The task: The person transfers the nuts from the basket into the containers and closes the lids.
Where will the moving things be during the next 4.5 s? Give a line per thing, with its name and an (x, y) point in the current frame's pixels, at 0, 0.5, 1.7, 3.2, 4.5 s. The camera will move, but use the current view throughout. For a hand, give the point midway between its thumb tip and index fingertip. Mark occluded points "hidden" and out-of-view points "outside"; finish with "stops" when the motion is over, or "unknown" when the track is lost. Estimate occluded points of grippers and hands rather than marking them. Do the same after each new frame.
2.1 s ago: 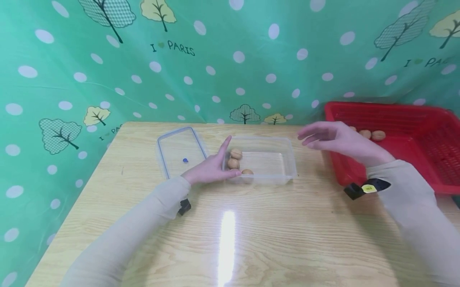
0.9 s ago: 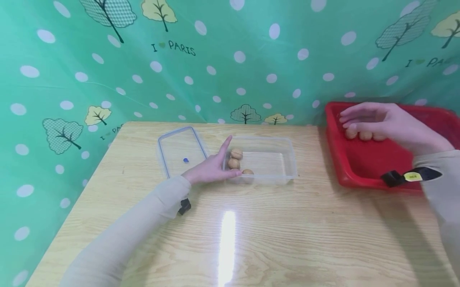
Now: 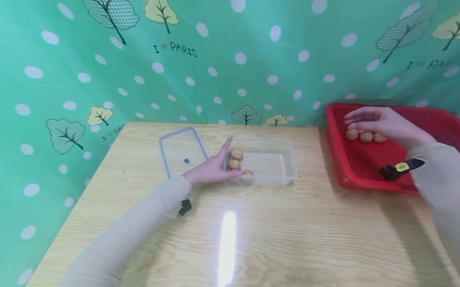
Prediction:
brown walnut: (351, 135) (351, 135) (351, 134) (349, 137) (351, 122)
right hand: (351, 123) (353, 125) (354, 132) (349, 136) (353, 122)

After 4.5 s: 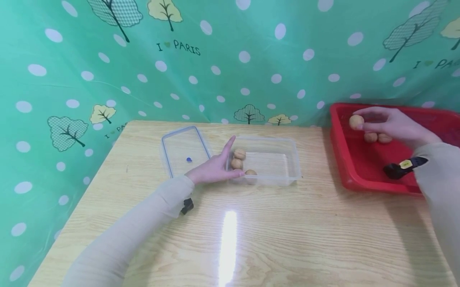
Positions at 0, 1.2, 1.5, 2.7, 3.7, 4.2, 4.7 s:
brown walnut: (357, 122) (343, 124) (334, 127) (303, 136) (272, 152) (257, 160) (250, 163)
right hand: (358, 122) (345, 121) (336, 124) (302, 134) (270, 152) (255, 160) (246, 162)

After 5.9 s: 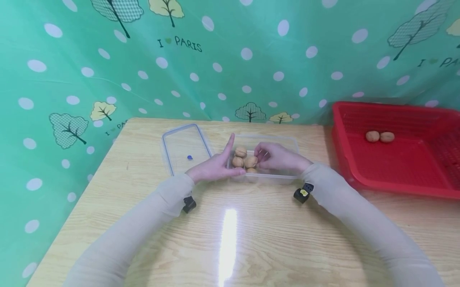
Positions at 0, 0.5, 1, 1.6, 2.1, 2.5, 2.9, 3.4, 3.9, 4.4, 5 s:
right hand: (255, 163) (257, 166) (259, 159) (268, 155) (281, 148) (299, 143) (315, 139) (332, 134) (346, 126) (357, 121) (361, 122)

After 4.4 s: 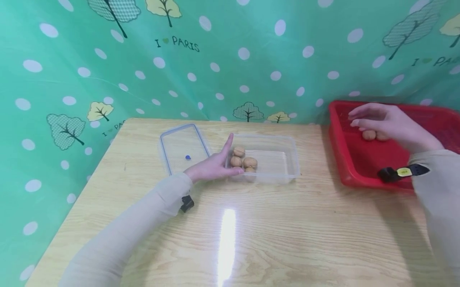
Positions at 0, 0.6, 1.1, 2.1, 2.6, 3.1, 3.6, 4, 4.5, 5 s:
brown walnut: (369, 135) (369, 135) (369, 135) (370, 135) (357, 139) (352, 142) (353, 133) (355, 126) (352, 123) (351, 120)
right hand: (353, 120) (358, 121) (360, 125) (370, 127) (356, 140) (353, 143) (356, 135) (356, 127) (353, 124) (353, 119)

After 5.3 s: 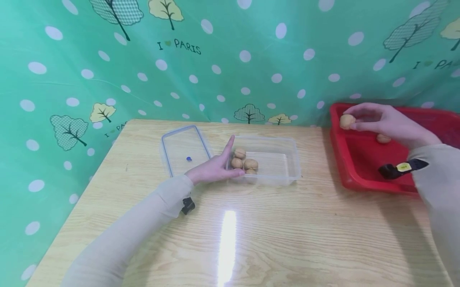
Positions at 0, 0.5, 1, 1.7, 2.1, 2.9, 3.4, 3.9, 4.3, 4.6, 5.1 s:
brown walnut: (347, 122) (333, 124) (318, 130) (298, 138) (290, 142) (267, 156) (258, 156) (254, 154) (254, 153) (250, 153) (250, 153)
right hand: (348, 121) (333, 123) (318, 130) (299, 137) (290, 141) (265, 155) (256, 155) stops

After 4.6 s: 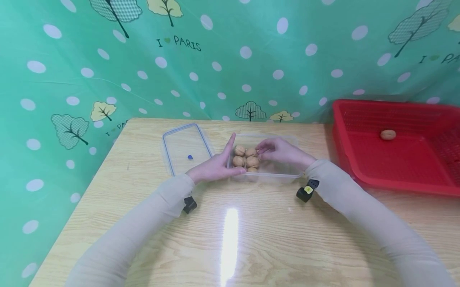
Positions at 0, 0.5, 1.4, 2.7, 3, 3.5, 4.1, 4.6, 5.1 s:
right hand: (256, 154) (257, 153) (265, 151) (307, 125) (321, 118) (343, 111) (357, 115) (369, 118) (380, 121)

